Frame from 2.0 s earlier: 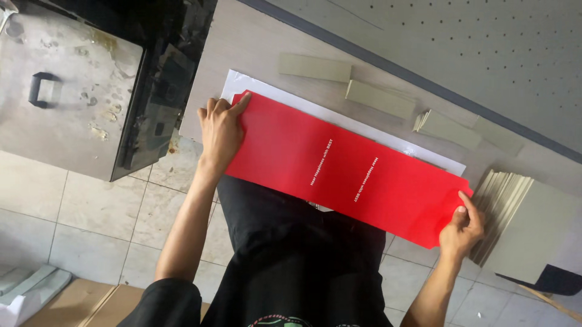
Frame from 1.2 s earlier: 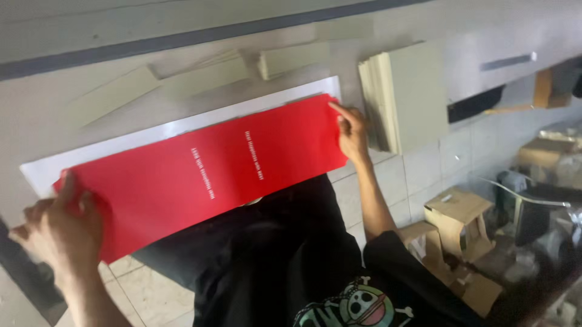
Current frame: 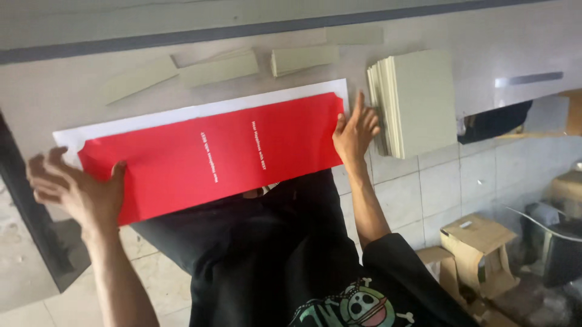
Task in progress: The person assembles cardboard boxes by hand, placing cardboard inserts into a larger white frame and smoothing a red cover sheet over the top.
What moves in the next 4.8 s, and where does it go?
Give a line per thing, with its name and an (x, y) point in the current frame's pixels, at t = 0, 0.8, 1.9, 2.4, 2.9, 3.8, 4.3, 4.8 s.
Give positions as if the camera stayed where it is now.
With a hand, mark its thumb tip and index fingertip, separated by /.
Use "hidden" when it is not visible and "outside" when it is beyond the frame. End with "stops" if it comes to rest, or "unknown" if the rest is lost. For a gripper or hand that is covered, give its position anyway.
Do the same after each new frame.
red cover sheet: (227, 154) (223, 153) (228, 150) (221, 132) outside hidden hidden hidden
grey cardboard panel: (424, 102) (424, 102) (424, 102) (424, 102) (398, 113) (351, 133) (292, 141) (292, 135)
left hand: (124, 175)/(70, 154) (171, 147)/(134, 131) (218, 153)/(203, 122) (145, 170)/(157, 160) (192, 19)/outside (327, 195)/(341, 150) (291, 184)/(293, 135) (298, 180)/(293, 130)
right hand: (343, 120)/(360, 99) (287, 125)/(306, 99) (261, 231)/(251, 207) (321, 129)/(321, 123) unknown

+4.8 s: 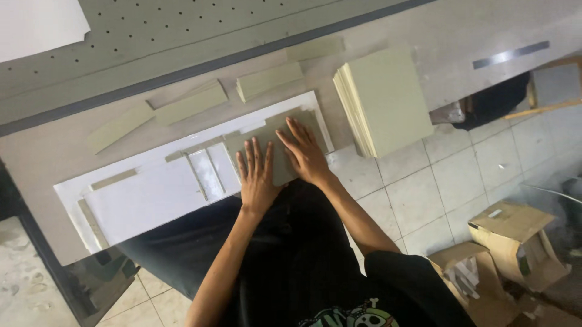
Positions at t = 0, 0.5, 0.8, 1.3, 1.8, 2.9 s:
grey cardboard panel: (277, 153) (283, 151) (265, 159) (254, 160) stops
grey cardboard panel: (389, 100) (384, 98) (381, 104) (158, 221) (143, 207) (137, 208)
left hand: (288, 195)/(272, 148) (293, 176)/(263, 135) (284, 191)/(253, 148) (197, 205)/(169, 188) (168, 197)/(148, 179) (218, 190)/(209, 166)
right hand: (288, 154)/(278, 135) (383, 156)/(385, 125) (374, 157)/(378, 122) (205, 244)/(182, 239) (195, 233)/(175, 227) (225, 194)/(217, 182)

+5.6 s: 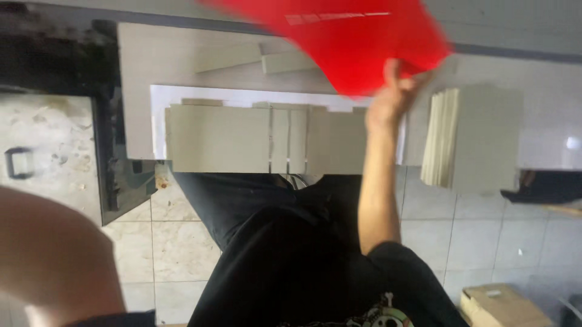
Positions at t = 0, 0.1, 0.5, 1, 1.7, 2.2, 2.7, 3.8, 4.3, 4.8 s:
red cover sheet: (350, 35) (249, 49) (298, 148) (292, 146) (286, 150) (286, 148) (291, 151) (301, 145) (301, 137) outside
right hand: (390, 61)/(436, 59) (418, 84)/(474, 73) (411, 154)/(414, 147) (400, 150)/(399, 144) (396, 154)/(400, 134) (395, 153)/(399, 133) (334, 151)/(344, 132) (283, 233)/(275, 203) (370, 164)/(362, 160) unknown

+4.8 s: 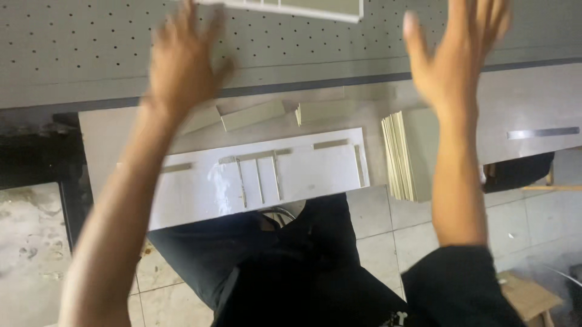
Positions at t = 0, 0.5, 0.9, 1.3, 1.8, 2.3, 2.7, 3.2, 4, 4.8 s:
grey cardboard panel: (421, 153) (437, 151) (330, 184) (317, 178) (315, 175) (320, 177) (317, 181) stops
grey cardboard panel: hidden hidden (436, 154) (436, 154) (436, 154) (429, 151) (230, 191) (192, 200) (188, 204) (190, 205)
narrow cardboard strip: hidden hidden hidden hidden hidden hidden hidden hidden (254, 149) (251, 195)
left hand: (231, 61)/(216, 28) (315, 202)/(320, 170) (347, 219)/(344, 189) (316, 206)/(314, 181) (316, 206)/(311, 178) (319, 206)/(312, 170) (274, 218)/(252, 186) (207, 213)/(191, 191) (228, 200)/(205, 175) (260, 198)/(246, 174)

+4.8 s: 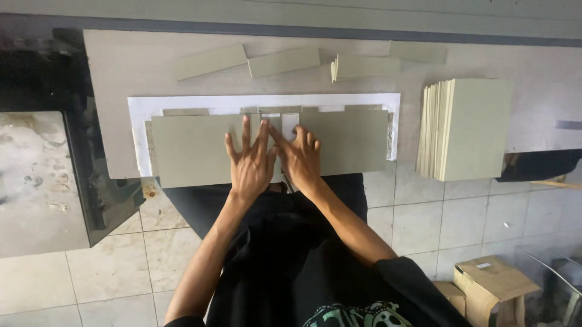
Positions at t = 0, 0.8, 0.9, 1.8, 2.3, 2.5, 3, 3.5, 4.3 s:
grey cardboard panel: (204, 151) (204, 151) (204, 151) (204, 151) (204, 151) (204, 151) (205, 155) (209, 154) (209, 161)
narrow cardboard strip: (284, 63) (278, 63) (276, 62) (290, 145) (290, 147) (290, 145) (290, 150) stops
left hand: (280, 154)/(268, 126) (278, 148)/(274, 124) (277, 148)/(274, 125) (278, 150)/(274, 124) (278, 148)/(274, 121) (278, 149)/(273, 121) (275, 148)/(254, 116) (256, 138)/(235, 108) (300, 38)/outside
right hand: (278, 154)/(273, 135) (288, 78)/(286, 52) (289, 79)/(289, 51) (290, 150)/(291, 132) (288, 148)/(289, 124) (288, 147)/(301, 116) (319, 143)/(341, 117) (326, 141)/(355, 116) (339, 91)/(372, 42)

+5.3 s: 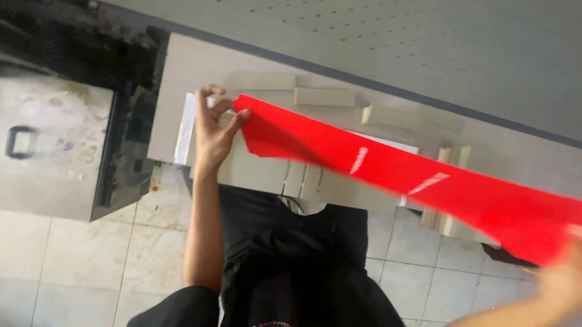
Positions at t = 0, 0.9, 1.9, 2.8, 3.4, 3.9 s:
red cover sheet: (400, 174) (300, 164) (304, 164) (301, 166) (315, 160) hidden
left hand: (248, 115)/(223, 103) (199, 138)/(210, 124) (293, 162)/(293, 141) (292, 145)/(298, 122) (245, 178)/(259, 172) unknown
right hand: (568, 241)/(564, 243) (402, 187)/(401, 174) (336, 171)/(353, 152) (293, 224)/(283, 203) (374, 208)/(371, 195) unknown

